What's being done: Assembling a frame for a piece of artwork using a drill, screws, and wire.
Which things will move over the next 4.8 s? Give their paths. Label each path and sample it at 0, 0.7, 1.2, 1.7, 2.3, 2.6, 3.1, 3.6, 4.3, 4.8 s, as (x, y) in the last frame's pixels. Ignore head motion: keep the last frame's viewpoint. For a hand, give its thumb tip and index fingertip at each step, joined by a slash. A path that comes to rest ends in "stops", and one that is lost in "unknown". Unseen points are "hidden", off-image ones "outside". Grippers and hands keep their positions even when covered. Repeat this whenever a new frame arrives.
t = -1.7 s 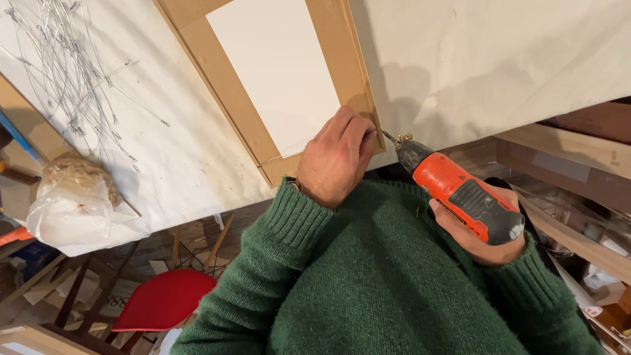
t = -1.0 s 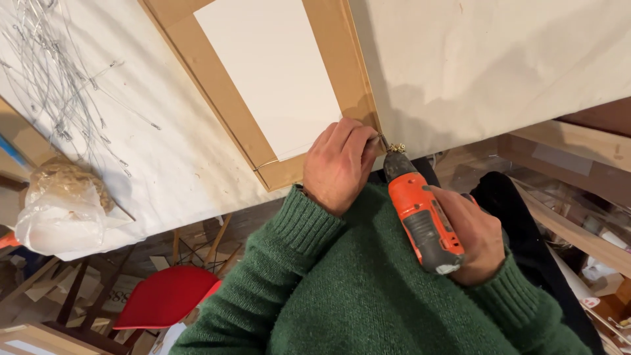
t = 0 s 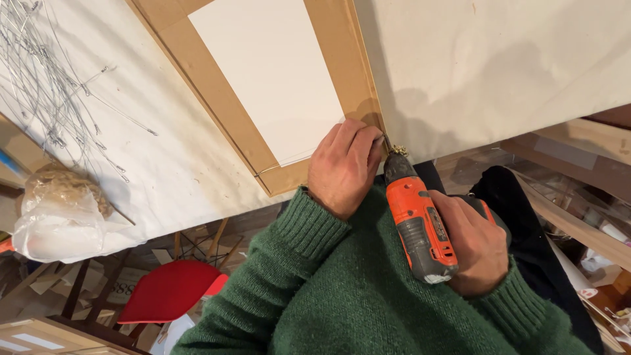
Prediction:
orange and black cordless drill: (418, 218) (409, 216) (415, 208) (412, 197) (414, 195) (413, 194) (415, 197) (412, 195) (410, 194) (440, 176)
left hand: (378, 145)/(375, 134) (377, 144)/(376, 132) (376, 139)/(374, 132) (374, 142)/(370, 135) (368, 140)/(368, 131) (368, 140)/(368, 134) (366, 143)/(368, 135) (360, 152)/(364, 128) (332, 161)/(333, 135) (295, 181)/(290, 155)
right hand: (426, 228)/(430, 192) (419, 230)/(423, 192) (428, 230)/(430, 190) (438, 228)/(433, 188) (441, 230)/(438, 191) (446, 228)/(438, 190) (444, 225)/(446, 195) (448, 226)/(443, 194) (447, 225)/(444, 188) (489, 183)/(510, 123)

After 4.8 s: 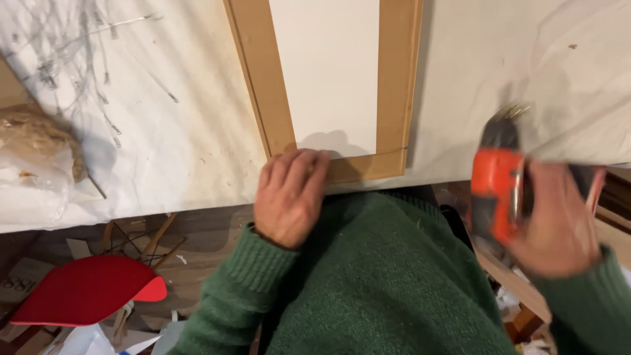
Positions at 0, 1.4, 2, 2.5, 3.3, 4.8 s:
orange and black cordless drill: (503, 182) (526, 96) stops
brown-backed picture frame with hanging wire: (325, 69) (336, 90) (330, 93) (333, 96) stops
left hand: (318, 174)/(321, 147) (287, 201)/(282, 175) (352, 200)/(345, 178) (305, 200)/(302, 182) (346, 194)/(340, 189) (271, 178)/(245, 140)
right hand: (494, 206)/(525, 156) (416, 117)/(433, 72) (360, 0)/outside (363, 4)/outside outside (413, 118)/(424, 96)

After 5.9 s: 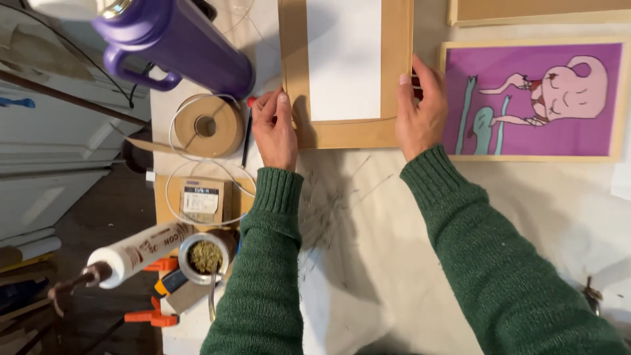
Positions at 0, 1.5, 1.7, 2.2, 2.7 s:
framed purple artwork with pink figure: (532, 101) (493, 98) (497, 97) (502, 100) (535, 102)
left hand: (282, 97)/(283, 87) (447, 132)/(428, 123) (447, 133)/(425, 123) (440, 134)/(420, 134) (477, 34)/(448, 6)
right hand: (404, 79)/(412, 59) (624, 117)/(621, 106) (623, 119)/(622, 105) (618, 119)/(614, 111) outside

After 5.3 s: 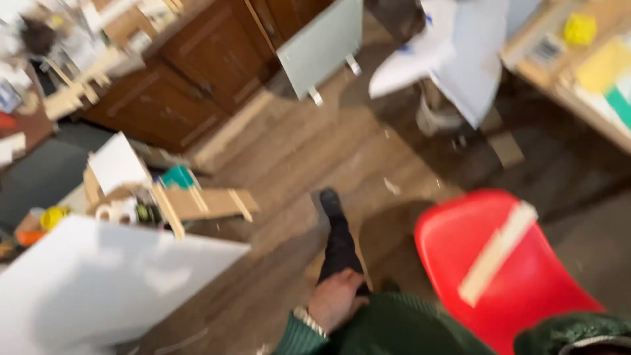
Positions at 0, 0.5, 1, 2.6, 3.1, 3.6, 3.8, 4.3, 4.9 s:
framed orange artwork of hand on body: hidden hidden hidden outside outside outside outside outside (282, 45)
left hand: (364, 296)/(363, 273) (304, 153)/(300, 140) (322, 99)/(318, 89) unknown

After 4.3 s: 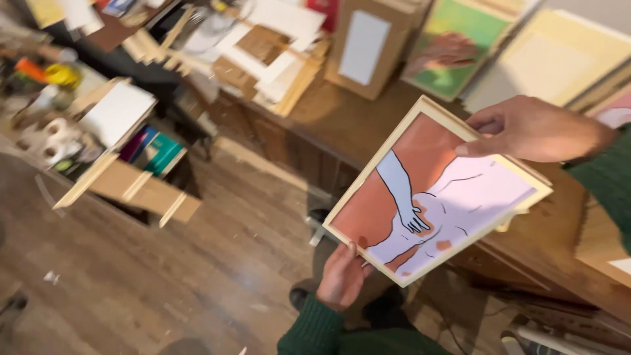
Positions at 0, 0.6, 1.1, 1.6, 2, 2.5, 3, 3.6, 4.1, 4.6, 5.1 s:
framed orange artwork of hand on body: (434, 192) (248, 248) (334, 258) (527, 228) (509, 214) (376, 156) (262, 135) (153, 131) (72, 137) stops
left hand: (349, 245)/(360, 234) (218, 330)/(227, 316) (362, 341)/(365, 329) (570, 309)/(560, 293) (540, 292)/(530, 279) (366, 215)/(362, 210) (244, 191)/(244, 191) (134, 171)/(137, 178) (58, 165)/(66, 175) (57, 169)/(62, 177) (59, 170)/(67, 188)
right hand: (458, 154)/(469, 137) (233, 189)/(240, 191) (293, 219)/(292, 213) (501, 189)/(480, 184) (495, 160)/(487, 165) (367, 102)/(365, 111) (257, 84)/(259, 89) (140, 85)/(147, 88) (62, 97)/(73, 97) (63, 101)/(73, 102) (60, 94)/(66, 95)

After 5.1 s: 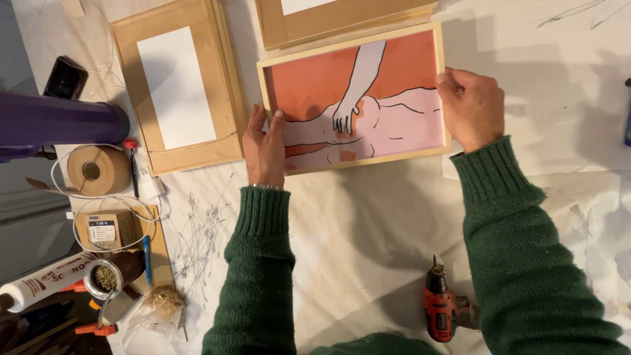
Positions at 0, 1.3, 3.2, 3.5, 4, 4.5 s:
framed orange artwork of hand on body: (355, 101) (339, 333) (337, 338) stops
pale yellow sanding block: hidden hidden hidden (374, 346) (393, 328) (420, 344)
left hand: (278, 113)/(260, 108) (275, 285)/(288, 272) (310, 326)/(309, 306) outside outside/(325, 347) (331, 342)/(334, 313)
right hand: (443, 76)/(446, 76) outside unknown

